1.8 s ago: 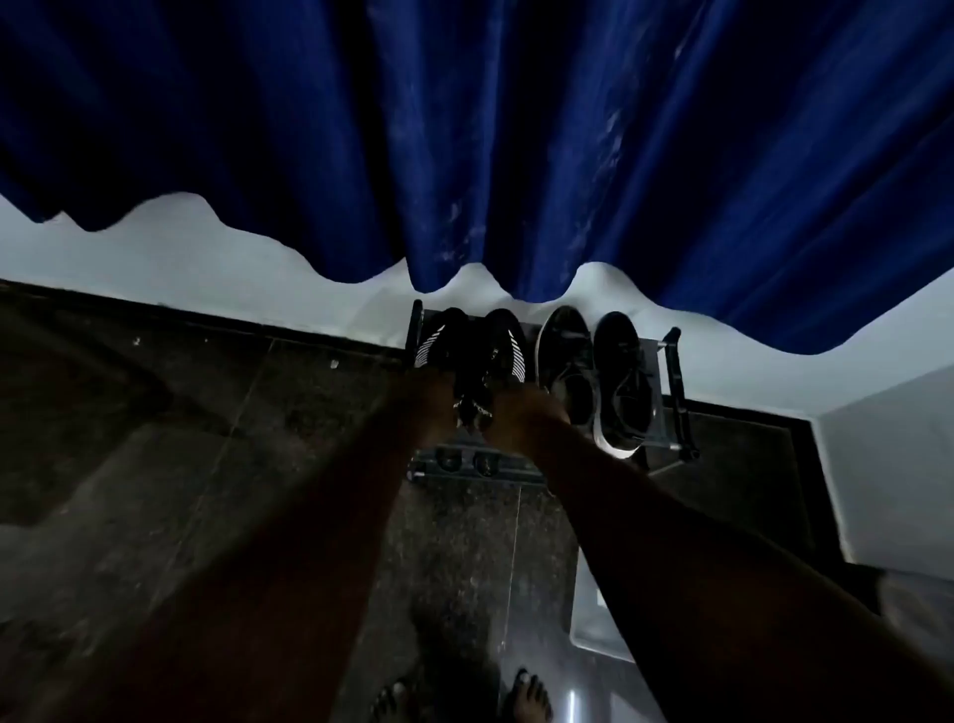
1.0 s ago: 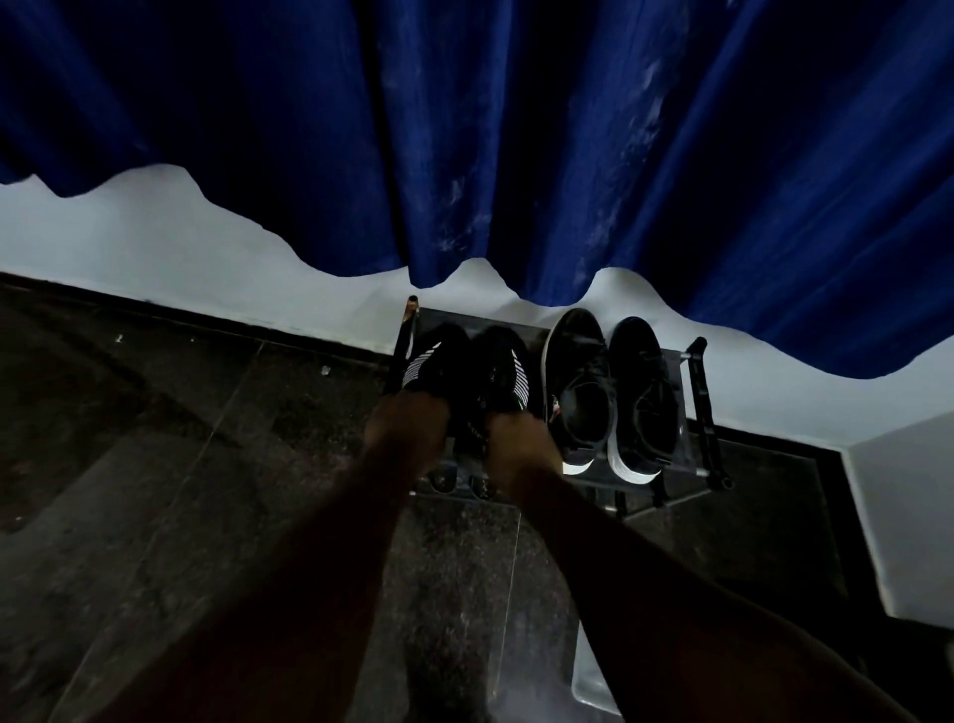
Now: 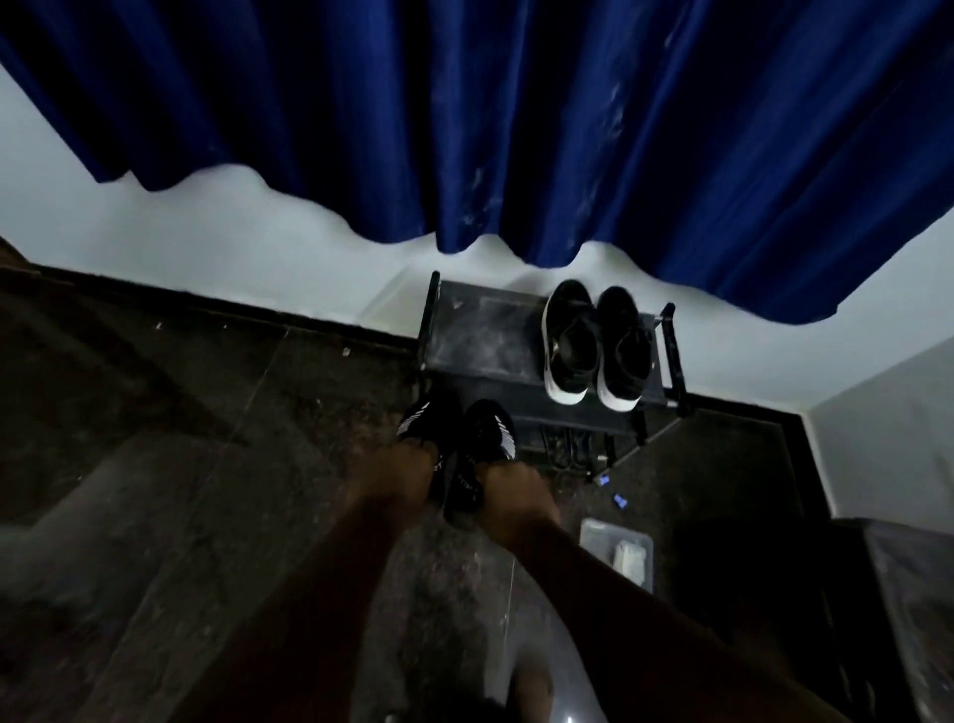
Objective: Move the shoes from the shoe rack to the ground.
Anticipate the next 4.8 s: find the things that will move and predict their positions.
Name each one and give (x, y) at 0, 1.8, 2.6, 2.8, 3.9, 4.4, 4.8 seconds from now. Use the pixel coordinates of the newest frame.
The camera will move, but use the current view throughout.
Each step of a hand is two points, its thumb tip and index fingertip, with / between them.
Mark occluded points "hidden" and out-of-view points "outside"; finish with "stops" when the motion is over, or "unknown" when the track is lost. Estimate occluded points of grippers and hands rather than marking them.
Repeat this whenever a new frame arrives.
black sport shoe with white stripes: (428, 432) (403, 532) (422, 535) stops
black sport shoe with white stripes: (486, 444) (439, 523) stops
black sneaker with white sole: (569, 341) (569, 341) (569, 341) (569, 341) (567, 344) (554, 420) (529, 496)
black sneaker with white sole: (623, 349) (623, 349) (623, 349) (623, 349) (621, 360) (615, 435) (583, 511)
left hand: (426, 472)/(425, 453) (404, 574)/(400, 572) (458, 460)/(457, 448) (494, 426)/(497, 408) (571, 399)/(570, 385) (536, 508)/(547, 495) (506, 584)/(515, 575)
right hand: (471, 503)/(476, 481) (431, 576)/(430, 569) (465, 458)/(471, 450) (502, 420)/(511, 410) (615, 413)/(618, 396) (603, 503)/(598, 475) (567, 578)/(565, 564)

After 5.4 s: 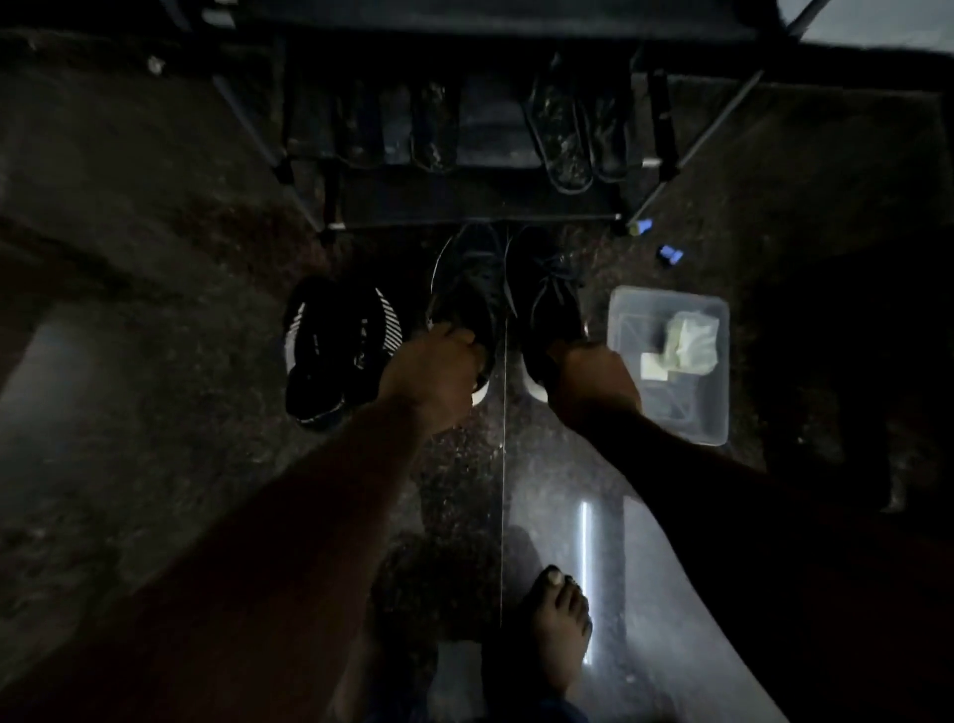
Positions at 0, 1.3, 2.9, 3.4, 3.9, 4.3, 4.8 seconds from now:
black sport shoe with white stripes: (313, 350) (299, 342) (333, 309) stops
black sport shoe with white stripes: (370, 340) (378, 334) (424, 305) stops
black sneaker with white sole: (546, 303) (516, 319) stops
dirty black insole: (358, 122) (358, 122) (358, 122) (355, 185) (351, 262) (344, 373) (346, 367)
dirty black insole: (434, 125) (434, 125) (434, 125) (427, 121) (409, 262) (391, 372) (398, 352)
left hand: (476, 372)/(478, 355) (356, 397)/(336, 392) unknown
right hand: (539, 365)/(548, 354) (363, 429)/(374, 397) (439, 199)/(436, 203) (447, 182)/(446, 172) (406, 354)/(400, 351) (405, 466)/(395, 476) (420, 438)/(411, 442)

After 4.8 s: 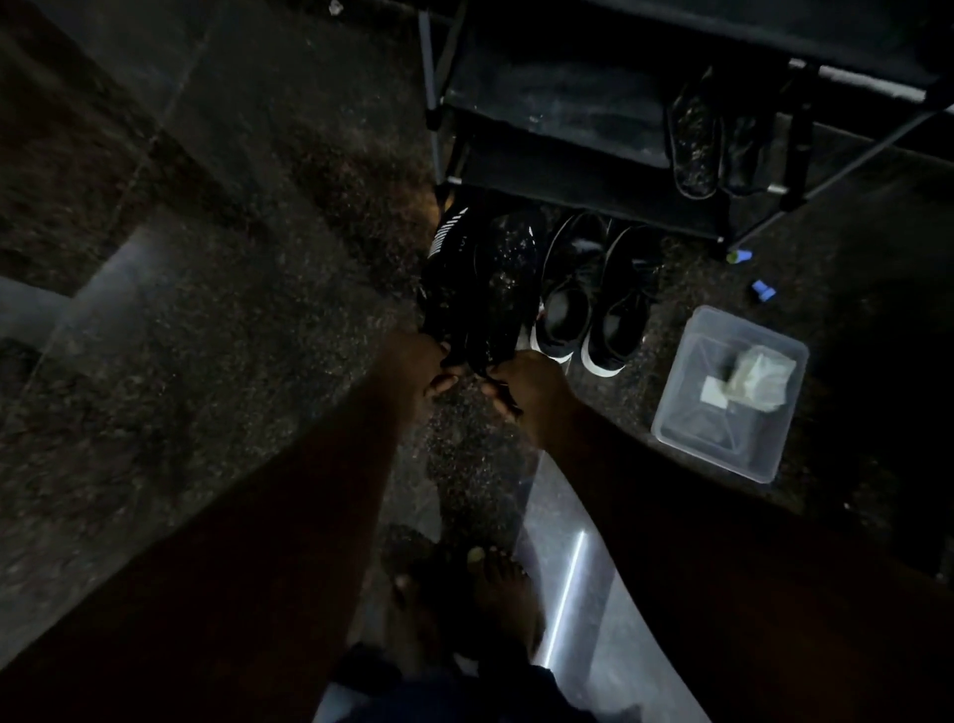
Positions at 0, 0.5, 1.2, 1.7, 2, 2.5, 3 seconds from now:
dirty black insole: (450, 295) (437, 285) (426, 251) (468, 251) (498, 399) (467, 472) (442, 531)
dirty black insole: (505, 291) (497, 276) (477, 245) (503, 251) (569, 308) (541, 489) (502, 437)
left hand: (444, 348)/(451, 349) (432, 338)/(433, 329) (424, 300)/(429, 285) (474, 274)/(482, 266) (514, 392)/(526, 390) (488, 568)/(504, 571) (468, 530)/(476, 492)
right hand: (497, 378)/(490, 377) (482, 368)/(473, 369) (461, 323)/(460, 322) (505, 302)/(496, 312) (545, 415)/(534, 431) (543, 606)/(534, 634) (507, 543)/(501, 551)

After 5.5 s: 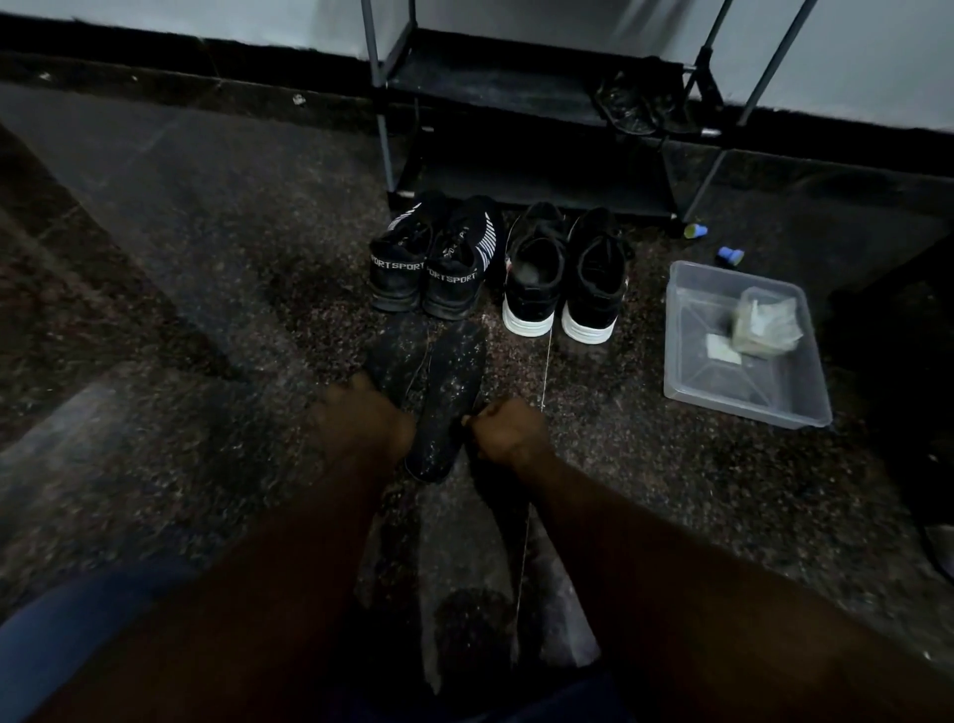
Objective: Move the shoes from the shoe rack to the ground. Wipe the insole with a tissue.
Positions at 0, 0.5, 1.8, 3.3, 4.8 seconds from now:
dirty black insole: (394, 365) (390, 389) stops
black insole with pale edge: (623, 104) (623, 104) (615, 163) (524, 392) (537, 371)
black insole with pale edge: (669, 109) (669, 109) (661, 171) (576, 401) (579, 375)
left hand: (396, 410)/(360, 380) (557, 297)/(558, 271) (603, 214)/(622, 198) (541, 460)/(528, 452) (683, 400)/(686, 359)
right hand: (460, 414)/(477, 435) (578, 313)/(574, 319) (651, 217)/(661, 219) (568, 475)/(571, 479) (698, 372)/(712, 379)

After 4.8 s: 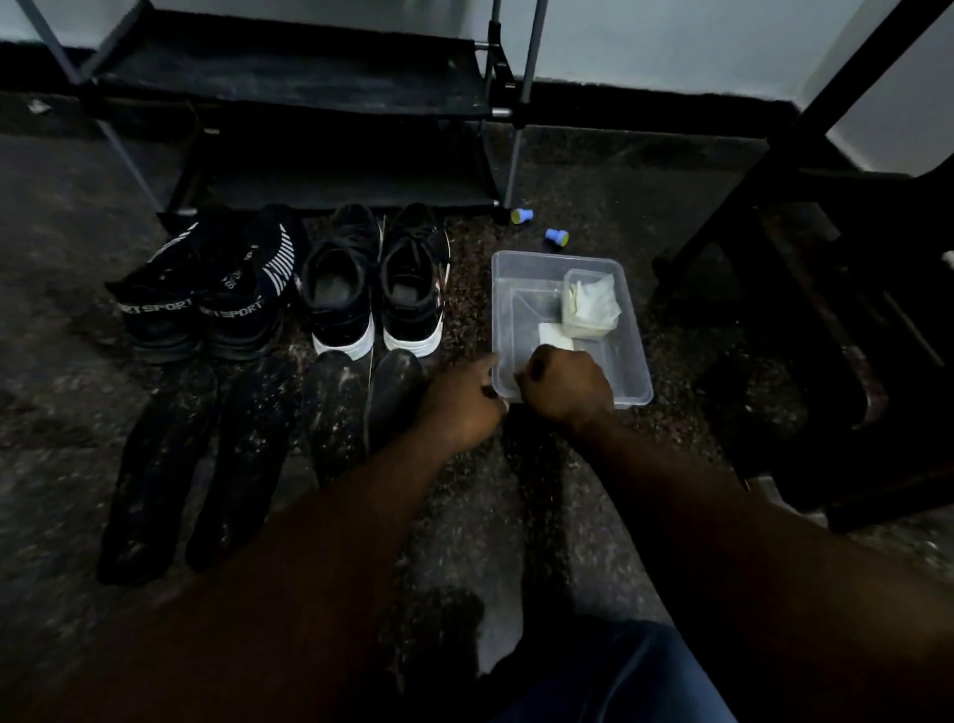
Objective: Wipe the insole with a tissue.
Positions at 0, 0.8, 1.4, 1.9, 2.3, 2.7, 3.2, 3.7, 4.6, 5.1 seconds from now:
black insole with pale edge: (395, 400) (395, 400) (395, 400) (395, 400) (395, 400) (395, 400) (395, 400) (396, 462) (264, 577) (210, 640)
white tissue: hidden hidden hidden hidden (587, 295) (589, 269) (472, 328) (425, 394) (279, 434) (56, 448)
left hand: (505, 406)/(507, 360) (511, 383)/(515, 350) (515, 385)/(519, 357) (515, 383)/(520, 357) (512, 384)/(519, 358) (504, 384)/(512, 360) (430, 382)/(432, 375) (391, 364)/(366, 368) (179, 378)/(311, 396) (26, 371)/(198, 357)
right hand: (519, 372)/(537, 376) (586, 300)/(592, 294) (592, 311)/(596, 306) (587, 297)/(597, 289) (587, 307)/(595, 286) (594, 264)/(615, 257) (489, 315)/(488, 301) (422, 373)/(420, 376) (289, 431)/(308, 381) (87, 497)/(57, 449)

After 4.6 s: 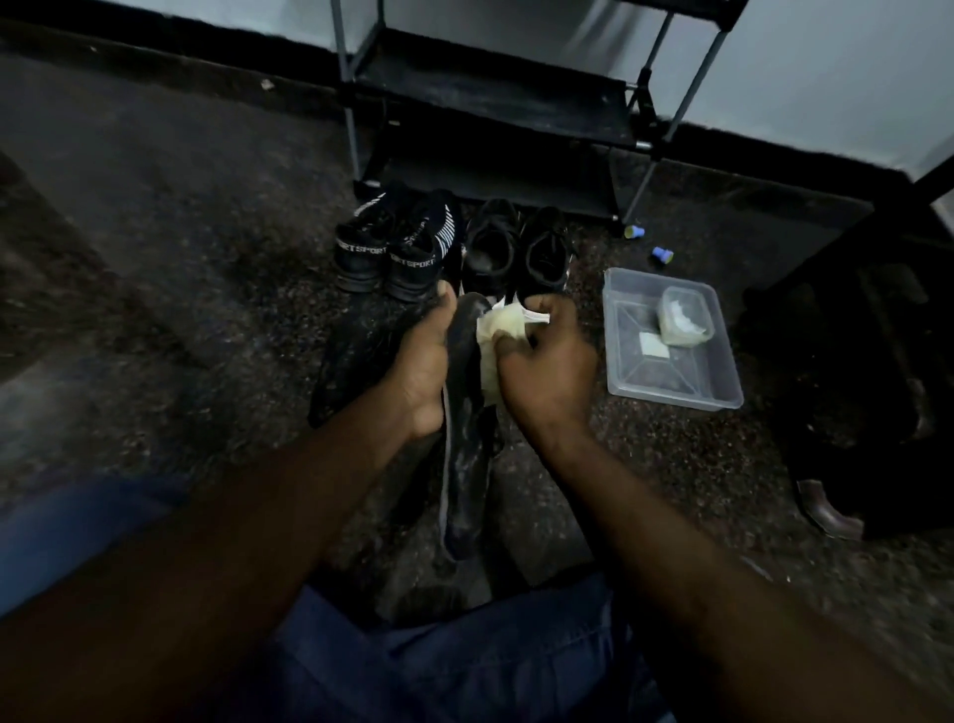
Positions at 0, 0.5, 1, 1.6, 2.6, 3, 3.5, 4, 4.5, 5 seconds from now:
black insole with pale edge: (467, 425) (447, 444) (416, 448) (479, 418) (489, 409) (486, 403) (481, 399) (478, 384) (473, 387) (469, 385)
white tissue: (502, 334) (424, 302) (395, 296) (480, 313) (482, 321) (489, 312) (478, 306) (491, 300) (475, 303) (468, 301)
left hand: (446, 288)/(511, 320) (392, 261)/(462, 276) (372, 274)/(438, 293) (450, 302)/(498, 320) (463, 312)/(509, 327) (462, 302)/(510, 321) (457, 297)/(494, 303) (456, 289)/(499, 298) (449, 286)/(488, 291) (444, 284)/(480, 290)
right hand: (510, 333)/(527, 304) (435, 331)/(419, 304) (400, 324)/(386, 296) (482, 333)/(473, 310) (486, 337)/(479, 309) (494, 330)/(488, 299) (479, 327)/(469, 298) (497, 319)/(487, 287) (479, 322)/(468, 301) (473, 315)/(463, 304)

